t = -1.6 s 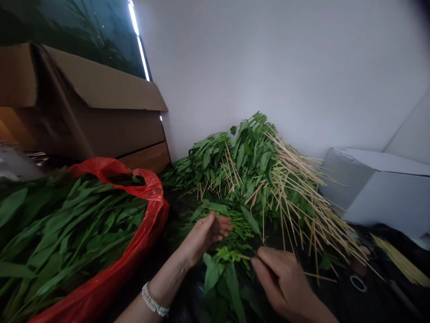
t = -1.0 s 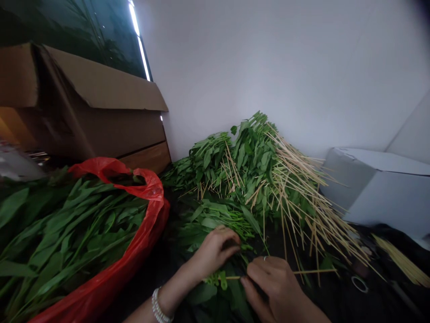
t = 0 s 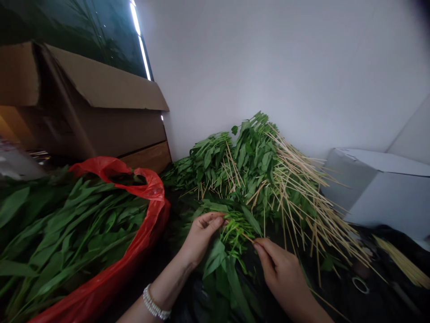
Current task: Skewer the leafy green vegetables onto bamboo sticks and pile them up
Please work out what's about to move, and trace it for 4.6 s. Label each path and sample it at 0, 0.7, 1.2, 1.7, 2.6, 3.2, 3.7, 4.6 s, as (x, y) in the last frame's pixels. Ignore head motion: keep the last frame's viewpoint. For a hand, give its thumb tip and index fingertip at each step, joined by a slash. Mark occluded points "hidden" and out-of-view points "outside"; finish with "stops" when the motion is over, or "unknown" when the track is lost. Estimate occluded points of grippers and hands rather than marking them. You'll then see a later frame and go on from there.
bamboo skewer with leafy greens: (242, 235) (242, 235) (242, 237) (241, 239) (318, 241) (254, 243) (243, 242) (241, 235)
leafy green sprig: hidden hidden hidden hidden (233, 281) (218, 225) (217, 229) (224, 235)
left hand: (223, 219)/(225, 216) (225, 222)/(226, 218) (227, 225)/(228, 222) (229, 228)/(230, 226) (239, 272)/(245, 262) (220, 218)/(220, 216) (219, 218)/(221, 211) (225, 225)/(225, 220)
right hand: (259, 249)/(252, 247) (259, 249)/(252, 248) (259, 251)/(250, 250) (258, 251)/(249, 249) (305, 244)/(305, 247) (273, 241)/(282, 263) (262, 250)/(259, 258) (259, 247)/(254, 250)

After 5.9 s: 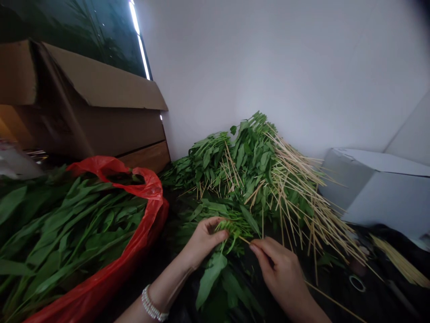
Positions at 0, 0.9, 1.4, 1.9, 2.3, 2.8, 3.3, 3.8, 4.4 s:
bamboo skewer with leafy greens: (238, 237) (239, 240) (239, 240) (348, 238) (295, 240) (248, 241) (243, 240) stops
leafy green sprig: (222, 240) (224, 243) (225, 249) hidden hidden hidden hidden hidden hidden
leafy green sprig: hidden hidden hidden (229, 281) (231, 277) (214, 242) (215, 246) stops
left hand: (231, 232)/(231, 229) (227, 227)/(228, 225) (231, 232)/(233, 228) (236, 260)/(235, 257) (231, 272)/(235, 268) (220, 220)/(222, 219) (223, 224)/(223, 222) stops
right hand: (256, 247)/(249, 250) (253, 247)/(247, 251) (252, 248)/(246, 251) (336, 235)/(334, 258) unknown

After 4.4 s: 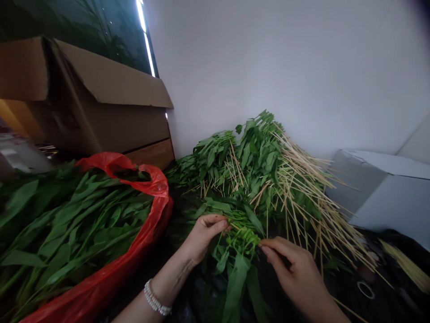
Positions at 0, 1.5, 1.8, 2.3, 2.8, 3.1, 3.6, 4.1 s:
bamboo skewer with leafy greens: (247, 240) (254, 233) (256, 230) (257, 229) (247, 238) stops
leafy green sprig: (221, 246) (222, 271) (215, 246) hidden hidden hidden hidden hidden
leafy green sprig: hidden hidden hidden (210, 224) (217, 262) (216, 261) (216, 263) (215, 265)
left hand: (230, 223)/(229, 222) (236, 251)/(246, 243) (223, 222)/(225, 216) (209, 205)/(210, 200) (231, 222)/(234, 217) (229, 220)/(232, 216) (231, 225)/(229, 218) (232, 223)/(233, 221)
right hand: (265, 248)/(257, 248) (269, 242)/(261, 242) (273, 237)/(266, 238) (275, 237)/(269, 237) (263, 245)/(256, 247) (263, 246)/(256, 247) (262, 247)/(254, 249) (261, 247)/(254, 250)

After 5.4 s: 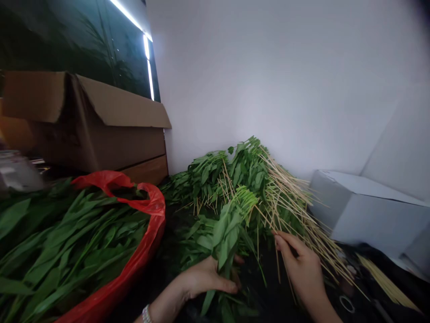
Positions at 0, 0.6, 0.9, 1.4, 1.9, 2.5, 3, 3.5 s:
bamboo skewer with leafy greens: (247, 205) (256, 154) (258, 154) (258, 154) hidden hidden hidden hidden
left hand: (237, 294)/(242, 265) (233, 280)/(240, 267) (233, 280)/(237, 266) (230, 281)/(235, 268) (235, 280)/(241, 272) (227, 243)/(228, 248) (235, 258)/(236, 258) (239, 256)/(237, 256)
right hand: (277, 238)/(272, 233) (289, 173)/(284, 169) (281, 161)/(284, 157) (267, 173)/(266, 160) unknown

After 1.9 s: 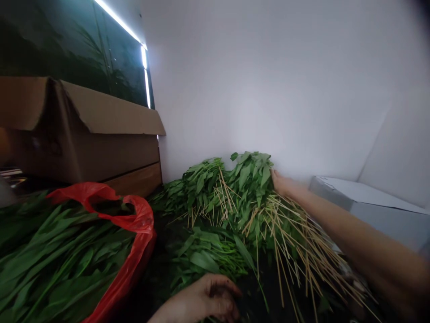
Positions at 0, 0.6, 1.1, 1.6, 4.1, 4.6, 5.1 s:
left hand: (234, 308)/(241, 296) (224, 263)/(225, 268) (234, 280)/(234, 280) (237, 278)/(235, 277) (238, 280)/(236, 282) stops

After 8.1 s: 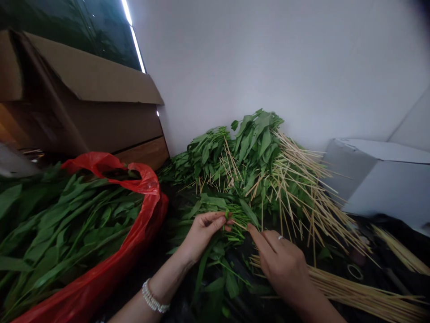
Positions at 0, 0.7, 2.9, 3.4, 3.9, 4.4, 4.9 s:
bamboo skewer with leafy greens: (246, 228) (245, 228) (377, 230) (308, 229) (248, 229) stops
leafy green sprig: (206, 253) (208, 256) (380, 280) (264, 273) (228, 271) stops
leafy green sprig: hidden hidden (229, 275) (228, 269) (205, 259) (202, 260) (203, 262)
left hand: (228, 219)/(232, 216) (230, 222)/(235, 220) (243, 251)/(245, 246) (242, 244)/(247, 241) (226, 219)/(229, 214) (227, 221)/(230, 216) (228, 221)/(230, 218)
right hand: (264, 243)/(249, 226) (263, 242)/(248, 225) (337, 245)/(320, 219) (305, 235)/(293, 229) (265, 242)/(254, 227) stops

